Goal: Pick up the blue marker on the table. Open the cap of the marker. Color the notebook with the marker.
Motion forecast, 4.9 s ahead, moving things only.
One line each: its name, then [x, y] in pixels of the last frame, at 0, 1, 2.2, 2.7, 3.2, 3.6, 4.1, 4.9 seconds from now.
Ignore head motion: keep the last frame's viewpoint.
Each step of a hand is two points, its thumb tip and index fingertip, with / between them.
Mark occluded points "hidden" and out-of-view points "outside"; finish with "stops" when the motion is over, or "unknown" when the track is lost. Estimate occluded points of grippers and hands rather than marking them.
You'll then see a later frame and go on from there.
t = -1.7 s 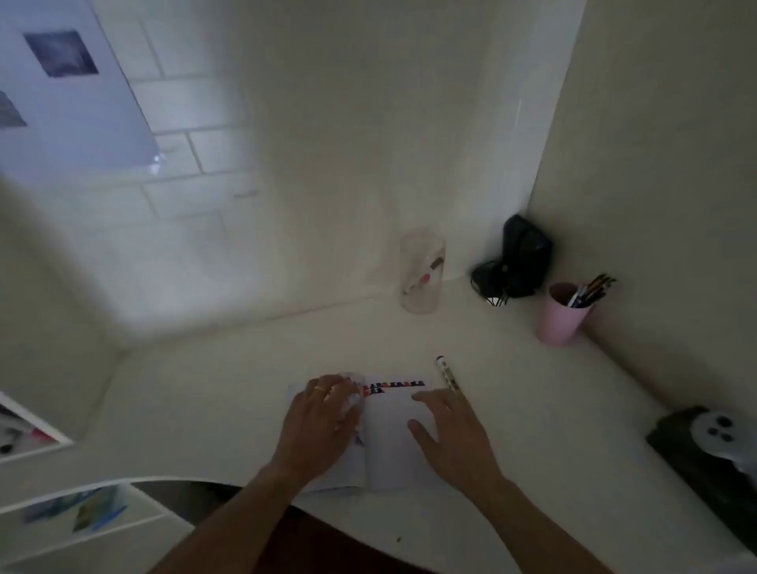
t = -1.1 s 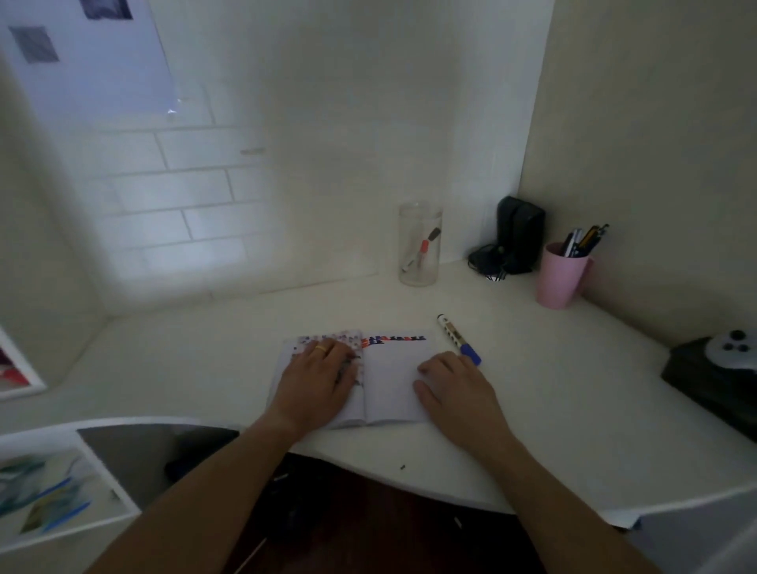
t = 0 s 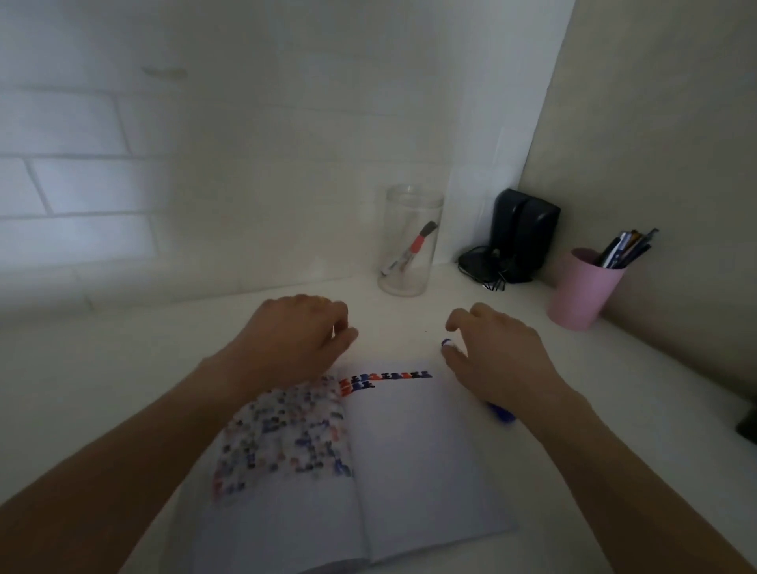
blue marker with white barrel: [475, 382] [412, 330] [493, 316] [445, 343] [443, 361] stops
blue marker cap: [502, 412] [363, 329] [338, 320] [355, 342] [353, 339] stops
left hand: [357, 325]/[339, 331] [374, 335]/[373, 322] [351, 319]/[322, 341] [361, 367]/[356, 356] [358, 368]/[352, 354] [352, 372]/[349, 358] stops
right hand: [443, 336]/[447, 319] [412, 336]/[408, 317] [460, 319]/[447, 315] [403, 351]/[398, 352] [398, 370]/[399, 367] [392, 373]/[397, 373] stops

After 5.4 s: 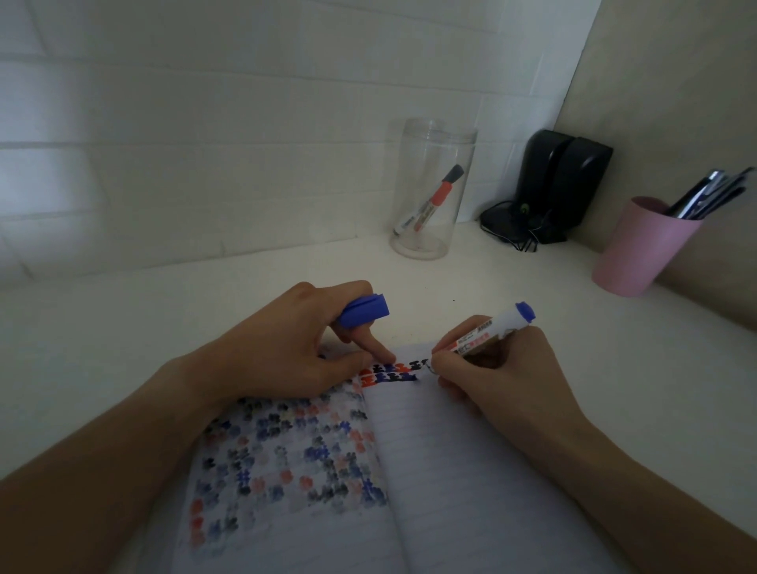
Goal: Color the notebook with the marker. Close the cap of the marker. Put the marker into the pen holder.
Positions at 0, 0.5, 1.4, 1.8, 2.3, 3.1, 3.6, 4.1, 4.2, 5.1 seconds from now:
blue marker with white barrel: [480, 337] [513, 315] [488, 306] [464, 319] [463, 322] [454, 334] [429, 332] [454, 318] [457, 288] [422, 165]
blue marker cap: [363, 310] [362, 305] [372, 302] [381, 312] [381, 310] [386, 318] [395, 305] [482, 268] [484, 242] [440, 106]
left hand: [370, 351]/[362, 335] [380, 348]/[368, 332] [380, 311]/[385, 294] [389, 322]/[395, 298] [396, 321]/[397, 293] [397, 323]/[400, 304] [402, 324]/[403, 264] [363, 311]/[358, 322] [361, 306]/[356, 320] [351, 287]/[350, 300]
right hand: [434, 359]/[439, 363] [462, 318]/[467, 308] [486, 309]/[467, 290] [463, 325]/[450, 295] [458, 338]/[454, 308] [450, 347]/[444, 318] [432, 353]/[436, 320] [455, 318]/[492, 244] [453, 291]/[494, 220] [436, 118]/[446, 94]

